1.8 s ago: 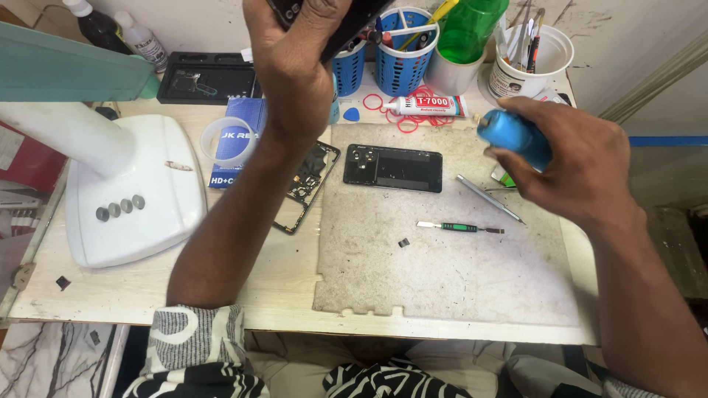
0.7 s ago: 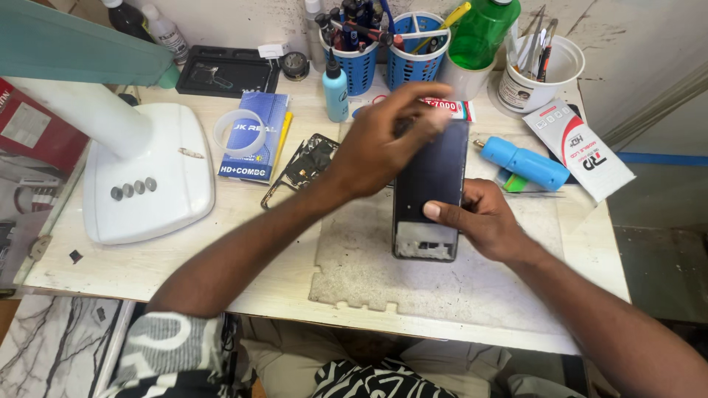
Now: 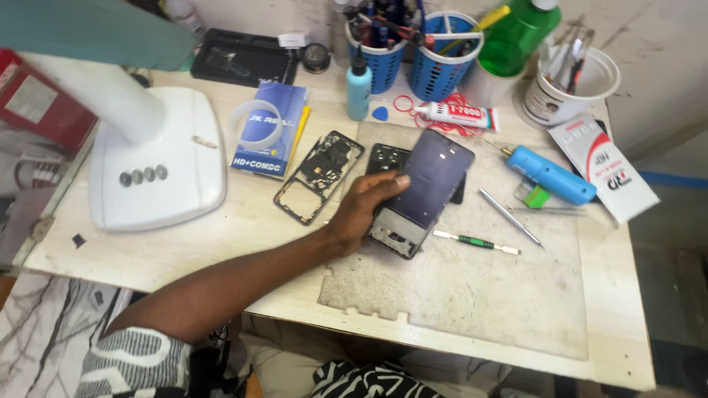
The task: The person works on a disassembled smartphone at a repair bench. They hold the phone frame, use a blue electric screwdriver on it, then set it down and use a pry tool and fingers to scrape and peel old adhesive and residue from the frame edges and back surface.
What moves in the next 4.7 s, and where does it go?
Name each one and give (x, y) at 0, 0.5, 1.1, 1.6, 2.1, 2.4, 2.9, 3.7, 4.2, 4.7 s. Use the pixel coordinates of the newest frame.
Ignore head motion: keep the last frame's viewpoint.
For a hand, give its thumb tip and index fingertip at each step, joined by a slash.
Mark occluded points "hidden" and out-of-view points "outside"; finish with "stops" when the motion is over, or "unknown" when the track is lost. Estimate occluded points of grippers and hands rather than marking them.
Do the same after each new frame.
black phone frame with grey end: (423, 193) (429, 205) (428, 206) (427, 203) (428, 200) (433, 204) (421, 193) (503, 150) (494, 150) (462, 172)
green-handled metal pry tool: (476, 242) (476, 242) (476, 242) (502, 219) (536, 189) (467, 228) (450, 243) (540, 250) (534, 259) (515, 193)
left hand: (403, 178)/(420, 184) (401, 180)/(423, 202) (403, 183)/(424, 200) (391, 177)/(425, 180) (387, 170)/(439, 176) (391, 175)/(437, 182) (366, 144)/(440, 146) (427, 84)/(536, 95) (423, 96)/(516, 90) (402, 149)/(452, 115)
right hand: (535, 286)/(568, 301) (525, 300)/(548, 295) (508, 281)/(515, 259) (477, 245)/(478, 234) (524, 197)/(526, 174) (456, 247)/(426, 218) (441, 254)/(413, 230) (510, 256)/(492, 222) (507, 269)/(486, 232) (466, 246)/(494, 165)

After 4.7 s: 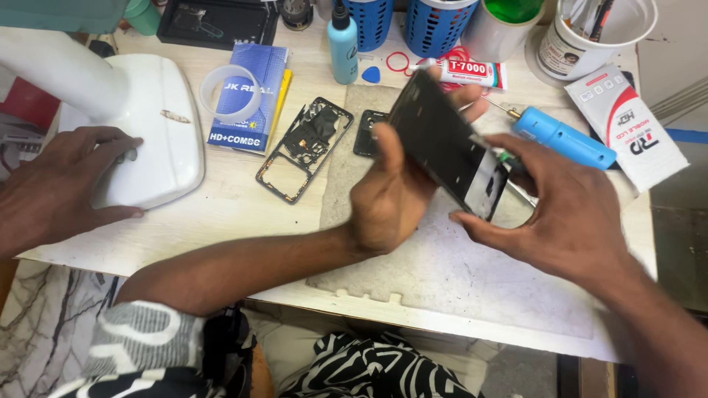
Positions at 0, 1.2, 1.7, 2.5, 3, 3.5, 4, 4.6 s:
black phone frame with grey end: (448, 147) (429, 214) stops
green-handled metal pry tool: (508, 168) (507, 245) (533, 249) (531, 254) (542, 251) stops
left hand: (373, 126)/(437, 81) (381, 247)/(400, 177) (384, 243)/(418, 177) stops
right hand: (454, 226)/(488, 136) (513, 259)/(464, 245) (538, 268)/(493, 248) (538, 271)/(493, 250) (546, 269)/(503, 248) (549, 268)/(506, 250) (551, 267)/(506, 250) (545, 265)/(504, 250)

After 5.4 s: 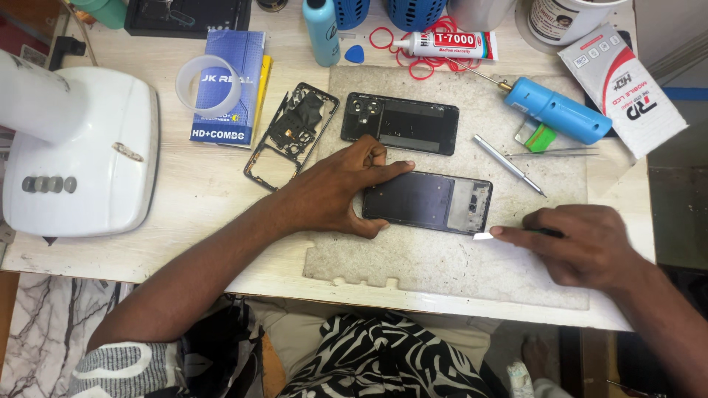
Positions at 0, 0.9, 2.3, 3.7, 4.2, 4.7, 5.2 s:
black phone frame with grey end: (427, 201) (429, 201) (436, 201) (437, 205) (436, 208) (432, 199) (454, 174)
green-handled metal pry tool: (538, 232) (542, 231) (539, 232) (520, 242) (536, 239) (534, 234) (509, 195)
left hand: (383, 231)/(415, 164) (381, 230)/(419, 162) (386, 230)/(424, 161) (389, 232)/(428, 168) (388, 233)/(420, 169) (413, 194)/(418, 144) (454, 250)/(429, 162)
right hand: (535, 245)/(497, 231) (546, 244)/(501, 232) (534, 245)/(497, 231) (535, 256)/(484, 242) (520, 245)/(495, 235) (539, 238)/(514, 220) (492, 207)/(485, 194)

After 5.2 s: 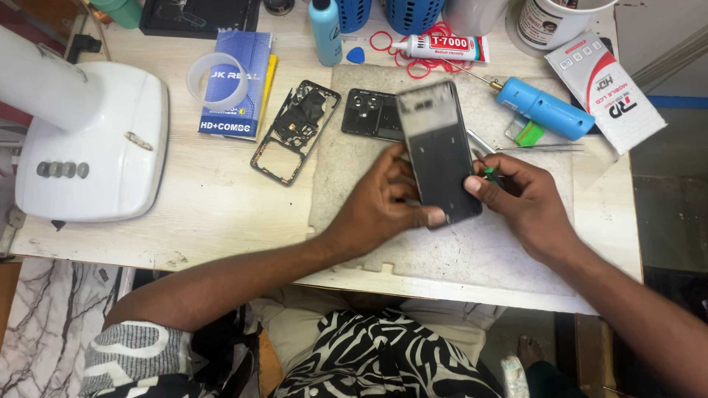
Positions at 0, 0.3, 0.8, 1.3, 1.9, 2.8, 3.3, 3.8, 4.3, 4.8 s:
black phone frame with grey end: (439, 154) (429, 195) (429, 199) (424, 185) (423, 184) (421, 185) (421, 186) (420, 189) (416, 192) (414, 191)
green-handled metal pry tool: (490, 174) (490, 178) (514, 213) (490, 215) (490, 215) (487, 216) (486, 217) (469, 220) (467, 224) (459, 222)
left hand: (437, 217)/(417, 143) (385, 171)/(372, 109) (408, 229)/(421, 190) (399, 214)/(421, 181) (397, 214)/(421, 182) (396, 213)/(418, 183) (396, 213)/(419, 184) (395, 217)/(419, 189) (394, 219)/(417, 191) (392, 222)/(416, 193)
right hand: (475, 185)/(470, 174) (467, 189)/(462, 182) (511, 217)/(473, 205) (505, 229)/(459, 218) (504, 235)/(463, 218) (503, 235)/(461, 219) (500, 235)/(459, 218) (488, 239)/(450, 216) (491, 247)/(451, 219) (477, 248)/(437, 217)

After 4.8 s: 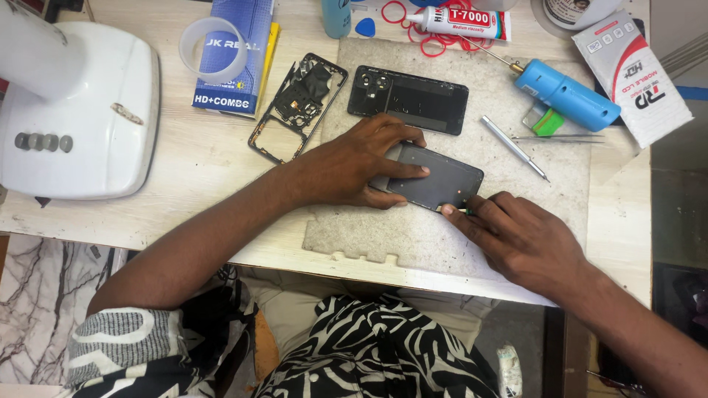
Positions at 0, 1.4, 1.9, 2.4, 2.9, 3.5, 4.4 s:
green-handled metal pry tool: (469, 211) (454, 204) (445, 209) (496, 215) (506, 220) (482, 224) (506, 216)
left hand: (399, 209)/(426, 179) (393, 207)/(420, 177) (390, 208)/(418, 177) (392, 205)/(425, 163) (397, 206)/(439, 158) (417, 230)/(428, 198) (450, 190)/(459, 155)
right hand: (486, 239)/(447, 205) (472, 228)/(433, 200) (458, 229)/(418, 203) (486, 224)/(461, 212) (484, 225)/(472, 213) (464, 232)/(454, 219) (482, 221)/(490, 197)

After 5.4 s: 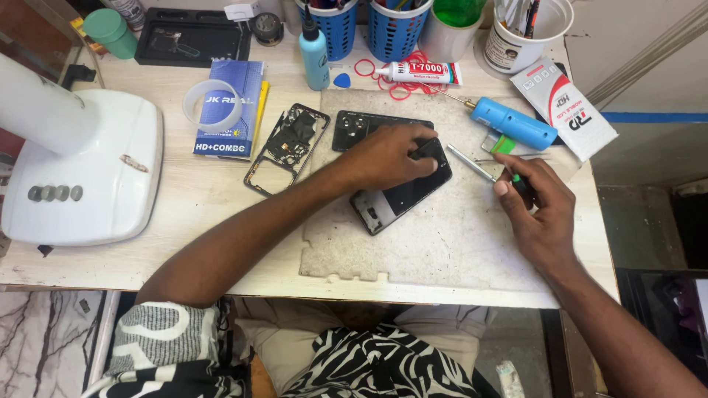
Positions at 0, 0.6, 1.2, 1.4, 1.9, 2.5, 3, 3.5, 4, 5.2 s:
black phone frame with grey end: (400, 189) outside (459, 48) (468, 99) (457, 151) (474, 177) (482, 179) (485, 180) (485, 180) (481, 198)
green-handled metal pry tool: (518, 182) outside (534, 187) (529, 261) (503, 289) (479, 306) (474, 313) (474, 310) (477, 314) (528, 329)
left hand: (429, 165)/(432, 133) outside outside outside (369, 125)/(489, 105) (395, 148)/(521, 132) (404, 157)/(529, 147) (407, 155)/(536, 136) (406, 156)/(538, 141) (373, 175)/(535, 149)
right hand: (496, 186)/(499, 158) outside (467, 192)/(478, 161) (500, 223)/(486, 214) (501, 296)/(497, 255) (466, 322)/(463, 288) (471, 333)/(463, 297) (471, 320)/(465, 288) (472, 330)/(465, 291) (491, 328)/(530, 308)

